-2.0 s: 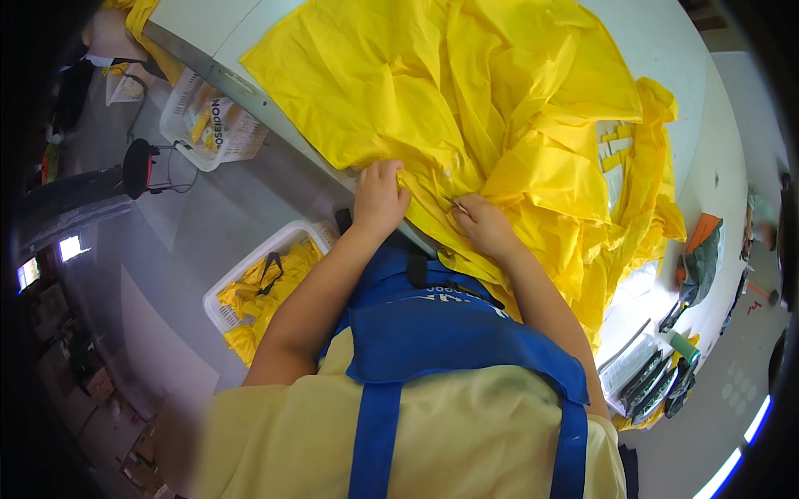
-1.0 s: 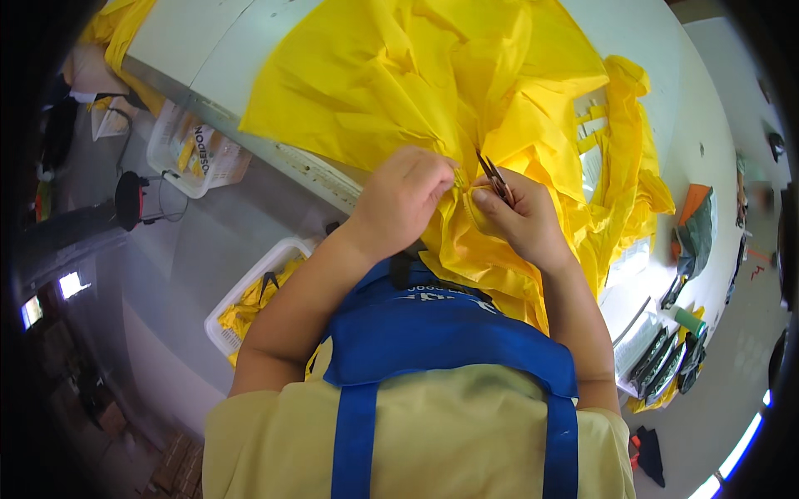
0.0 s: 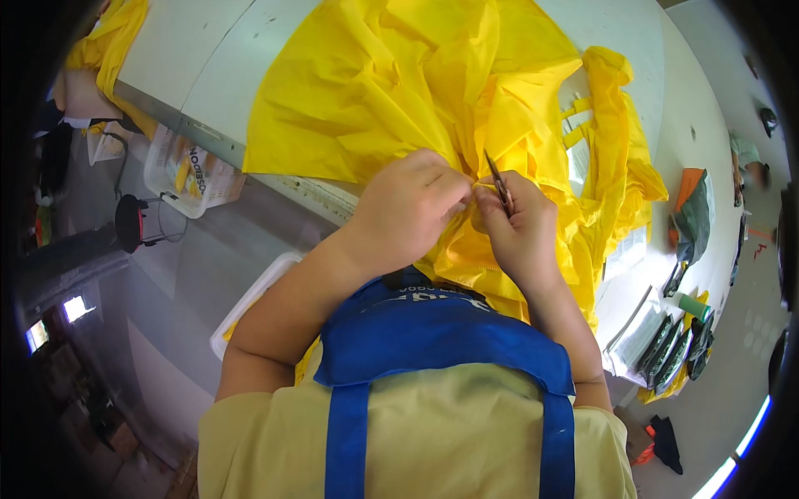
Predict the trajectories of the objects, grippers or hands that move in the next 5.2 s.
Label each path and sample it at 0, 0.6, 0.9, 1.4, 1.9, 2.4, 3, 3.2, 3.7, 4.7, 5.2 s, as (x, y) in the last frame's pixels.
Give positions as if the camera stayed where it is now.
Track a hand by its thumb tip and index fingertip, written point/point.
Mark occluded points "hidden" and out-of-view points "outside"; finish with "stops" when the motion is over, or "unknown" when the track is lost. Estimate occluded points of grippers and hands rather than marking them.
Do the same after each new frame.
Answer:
yellow hooded rain jacket: (456, 131) (526, 150) (531, 155) (503, 199) (555, 211) (500, 189) (473, 167) (471, 159) (512, 185) (488, 173) (485, 157)
metal thread snips: (499, 186) (521, 186) (512, 209) (569, 333) hidden hidden (457, 124) (494, 186) (556, 271) (517, 210) (591, 308)
left hand: (455, 203)/(461, 199) (478, 204)/(481, 193) (484, 213)/(476, 193) (304, 69)/(327, 56) (381, 30)/(397, 27) (396, 37)/(407, 37) (436, 101)/(412, 114) (425, 48)/(405, 56) outside outside outside
right hand: (480, 198)/(484, 195) (497, 198)/(501, 192) (487, 212)/(492, 194) (562, 345)/(567, 329) (631, 296)/(642, 290) (548, 367)/(545, 364) (425, 136)/(434, 162) (477, 184)/(488, 199) (542, 274)/(535, 268) (495, 205)/(491, 209) (579, 306)/(574, 308)

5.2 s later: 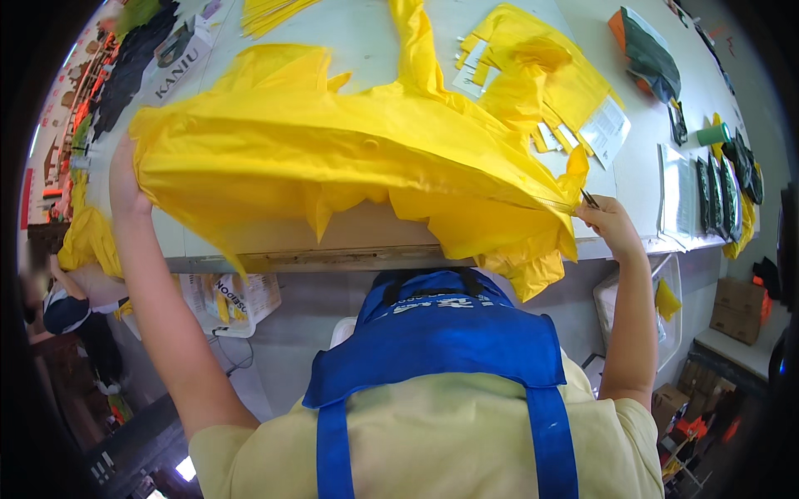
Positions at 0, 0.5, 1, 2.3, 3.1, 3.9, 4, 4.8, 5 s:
yellow hooded rain jacket: (362, 150) (395, 170) (395, 170) (416, 165) (437, 154) (429, 152) (427, 152) (414, 152) (412, 152)
metal thread snips: (591, 201) (573, 226) hidden (573, 253) (510, 274) (541, 255) (537, 238) (526, 226) (527, 226)
left hand: (136, 133)/(148, 114) (183, 182)/(179, 169) (511, 238)/(525, 230) (475, 258)/(493, 245) (534, 196)/(534, 199) (493, 159)/(517, 165) (495, 158)/(519, 162) (498, 168)/(521, 174) (498, 168)/(519, 171)
right hand: (577, 207)/(576, 213) (558, 230)/(566, 235) (545, 230)/(547, 235) (558, 248)/(566, 255) (508, 271)/(517, 253) (520, 262)/(524, 245) (514, 248)/(525, 230) (521, 238)/(531, 218) (521, 238)/(532, 221)

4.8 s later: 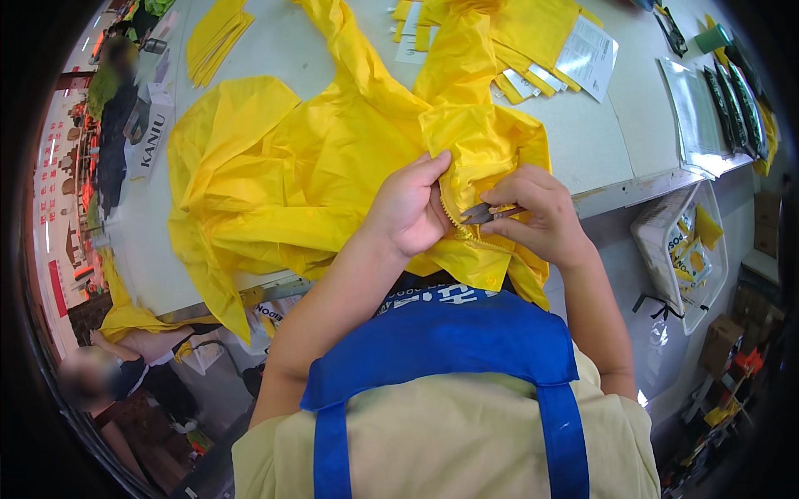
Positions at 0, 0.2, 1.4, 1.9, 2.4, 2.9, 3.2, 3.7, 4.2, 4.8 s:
yellow hooded rain jacket: (343, 168) (342, 169) (355, 172) (355, 177) (353, 176) (351, 178) (355, 174) (361, 174) (360, 173) (385, 163)
metal thread snips: (489, 213) (492, 212) (554, 191) (535, 235) (497, 226) (551, 209) (557, 208) (568, 206) (561, 207) hidden
left hand: (444, 152)/(476, 148) (444, 151)/(474, 145) (475, 244)/(490, 232) (481, 263)/(493, 256) (437, 259)/(438, 255) (433, 255)/(435, 251) (464, 256)/(468, 244) (521, 220)/(515, 215) (518, 222)/(509, 216) (405, 206)/(401, 203)
right hand: (488, 228)/(493, 203) (490, 227)/(497, 205) (541, 206)/(542, 201) (512, 228)/(514, 221) (490, 235)/(503, 233) (545, 215)/(554, 207) (535, 204)/(539, 197) (539, 224)/(538, 204) (530, 220)/(535, 196) (549, 152)/(553, 138)

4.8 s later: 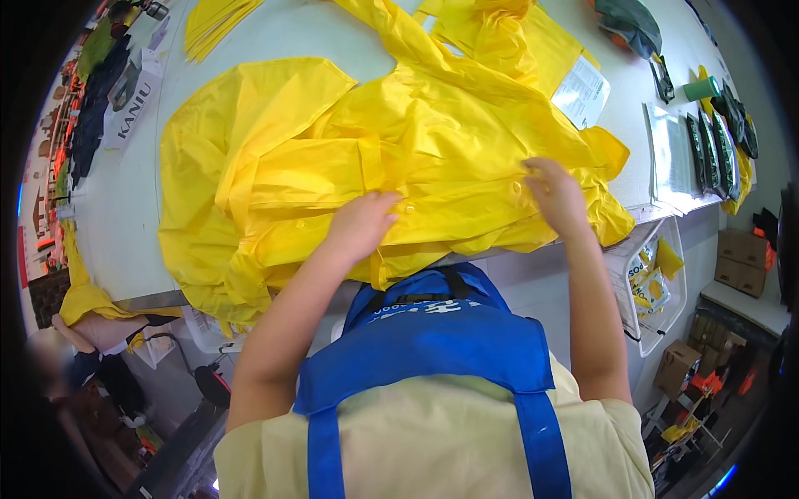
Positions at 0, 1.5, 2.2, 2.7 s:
yellow hooded rain jacket: (381, 168) (367, 175) (332, 189) (313, 197)
metal thread snips: hidden (560, 158) (354, 221) (357, 216)
left hand: (395, 214)/(390, 210) (321, 249)/(318, 245) (298, 271)/(275, 256) (291, 250)/(271, 238)
right hand: (538, 179)/(543, 167) (548, 165)/(554, 160) (352, 233)/(356, 222) (356, 226)/(360, 214)

